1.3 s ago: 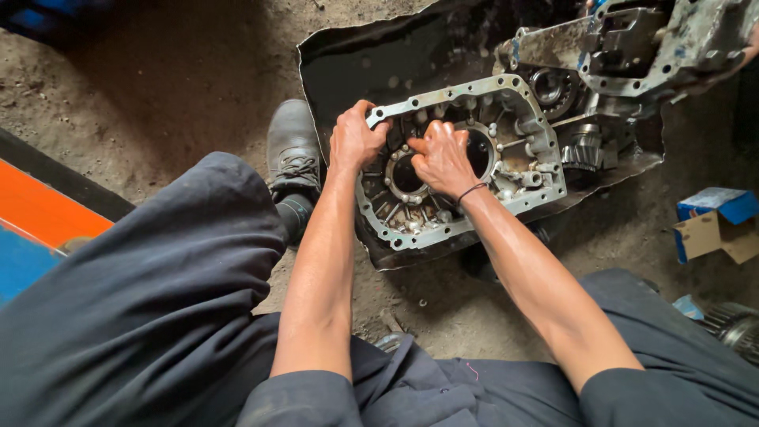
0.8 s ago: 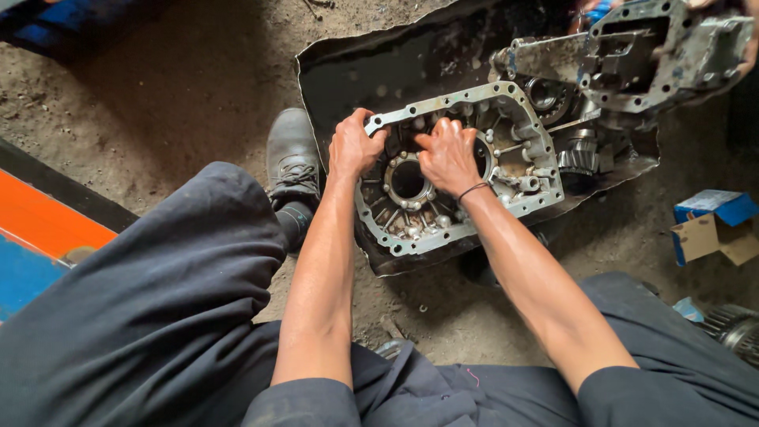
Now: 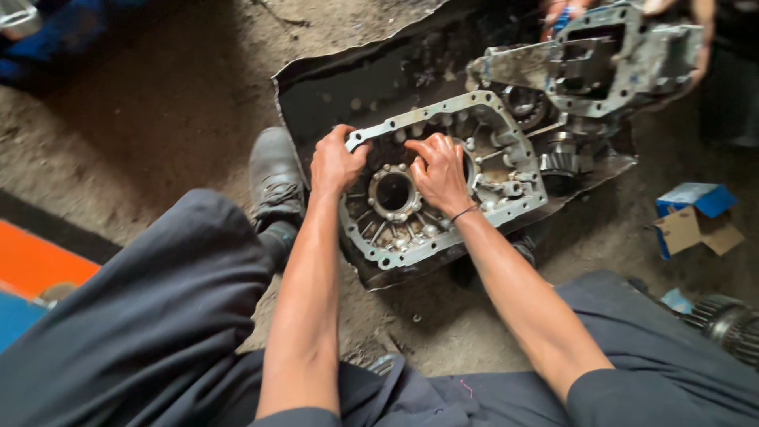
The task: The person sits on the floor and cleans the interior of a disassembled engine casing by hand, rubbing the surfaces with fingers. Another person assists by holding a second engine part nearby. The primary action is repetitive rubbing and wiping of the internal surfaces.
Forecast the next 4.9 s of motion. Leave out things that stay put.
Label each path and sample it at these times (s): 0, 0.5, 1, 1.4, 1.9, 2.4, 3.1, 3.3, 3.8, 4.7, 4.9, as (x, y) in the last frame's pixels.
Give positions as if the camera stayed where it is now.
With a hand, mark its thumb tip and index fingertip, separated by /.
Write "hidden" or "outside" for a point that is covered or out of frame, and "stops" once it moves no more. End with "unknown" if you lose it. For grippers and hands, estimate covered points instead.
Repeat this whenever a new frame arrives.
dark oily rag: hidden hidden hidden (412, 70) (462, 132) (424, 184) (406, 154) (406, 159) (407, 172) hidden hidden
right hand: (419, 159)/(412, 145) (435, 38)/(444, 29) unknown

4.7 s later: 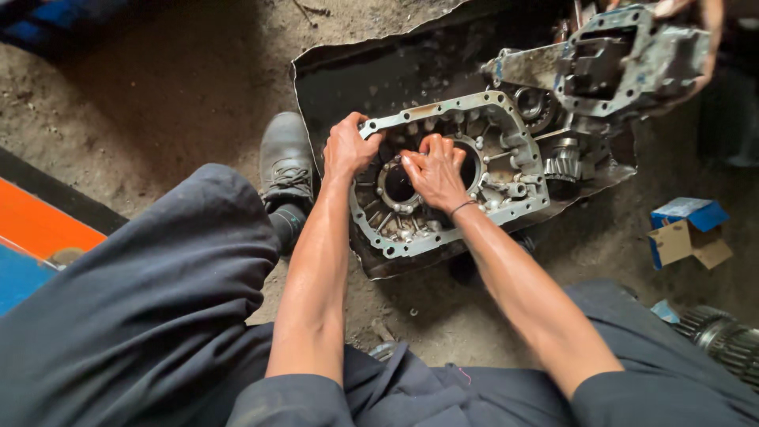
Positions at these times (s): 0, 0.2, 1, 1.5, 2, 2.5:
right hand: (402, 160)/(403, 158) (405, 158)/(412, 150) (406, 161)/(412, 150) (413, 160)/(416, 154) (421, 148)/(423, 141) (424, 156)/(425, 146)

